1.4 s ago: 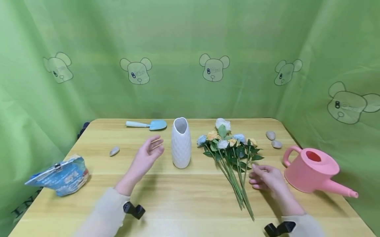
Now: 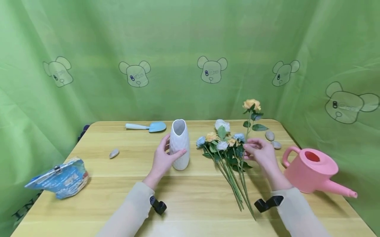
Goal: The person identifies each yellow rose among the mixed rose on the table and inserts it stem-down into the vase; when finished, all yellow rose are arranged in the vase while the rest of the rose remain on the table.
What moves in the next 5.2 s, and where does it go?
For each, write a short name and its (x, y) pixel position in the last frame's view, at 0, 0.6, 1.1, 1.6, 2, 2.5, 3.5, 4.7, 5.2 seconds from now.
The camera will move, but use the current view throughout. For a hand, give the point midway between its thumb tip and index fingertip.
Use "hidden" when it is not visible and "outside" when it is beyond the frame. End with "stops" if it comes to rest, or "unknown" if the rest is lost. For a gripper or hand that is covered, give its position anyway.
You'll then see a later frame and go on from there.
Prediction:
yellow rose: (252, 106) (218, 45) (178, 62) (170, 107) stops
yellow rose: (211, 137) (211, 137) (211, 137) (211, 137) (211, 137) (211, 137) (211, 137) (216, 86) (229, 33)
right hand: (253, 143) (213, 101) (186, 109) (195, 124) (219, 135) (235, 150) (232, 161) (225, 123) (217, 81)

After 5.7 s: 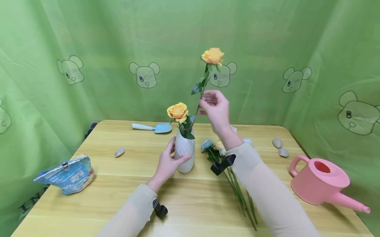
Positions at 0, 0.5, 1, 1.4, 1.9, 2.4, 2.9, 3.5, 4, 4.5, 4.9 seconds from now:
yellow rose: (213, 57) (193, 95) (194, 101) stops
yellow rose: (238, 147) (238, 147) (238, 147) (238, 147) (238, 147) (238, 147) (237, 148) (241, 145) (246, 128) (246, 102) (256, 67)
right hand: (210, 98) (204, 122) (223, 135) (242, 142) (256, 156) (256, 169) (251, 172) (255, 169) (257, 156) (247, 135) (239, 105)

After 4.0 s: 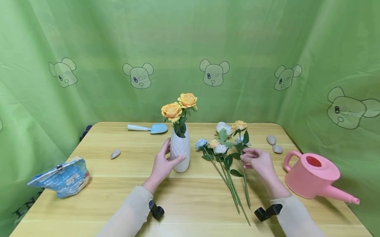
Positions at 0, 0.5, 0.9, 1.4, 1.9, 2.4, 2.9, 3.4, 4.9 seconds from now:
yellow rose: (239, 126) (239, 100) (246, 66) (242, 57) (219, 85) (204, 100) (193, 115) stops
right hand: (251, 153) (240, 133) (231, 103) (221, 92) (206, 113) (200, 127) (218, 138) (235, 150) (236, 172)

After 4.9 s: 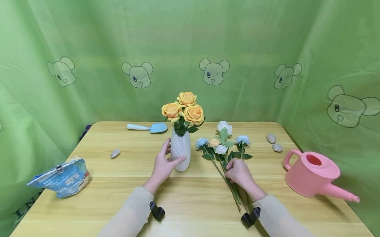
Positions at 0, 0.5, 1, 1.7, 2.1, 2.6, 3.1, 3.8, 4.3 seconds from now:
yellow rose: (214, 143) (218, 137) (229, 123) (274, 99) (278, 100) (246, 117) (226, 119) (200, 116) (197, 115)
right hand: (236, 171) (236, 166) (235, 157) (238, 129) (230, 118) (210, 130) (200, 133) (194, 138) (198, 131)

